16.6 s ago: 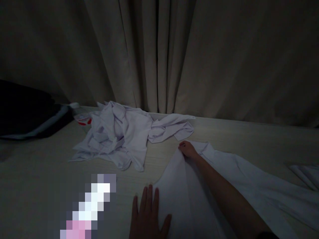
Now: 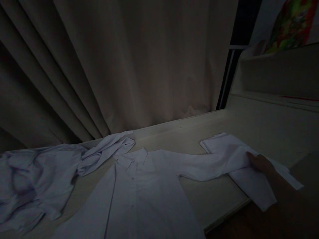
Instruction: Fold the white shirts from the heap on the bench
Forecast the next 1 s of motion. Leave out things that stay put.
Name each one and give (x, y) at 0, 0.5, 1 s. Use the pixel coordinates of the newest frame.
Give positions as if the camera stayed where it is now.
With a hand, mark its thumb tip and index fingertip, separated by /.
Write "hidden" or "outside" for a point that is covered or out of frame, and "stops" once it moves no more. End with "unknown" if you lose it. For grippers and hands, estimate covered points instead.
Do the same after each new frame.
white long-sleeved button-up shirt: (142, 209) (143, 211) (148, 210)
right hand: (246, 150)/(252, 156) (262, 151)/(264, 148) (243, 157)/(245, 149)

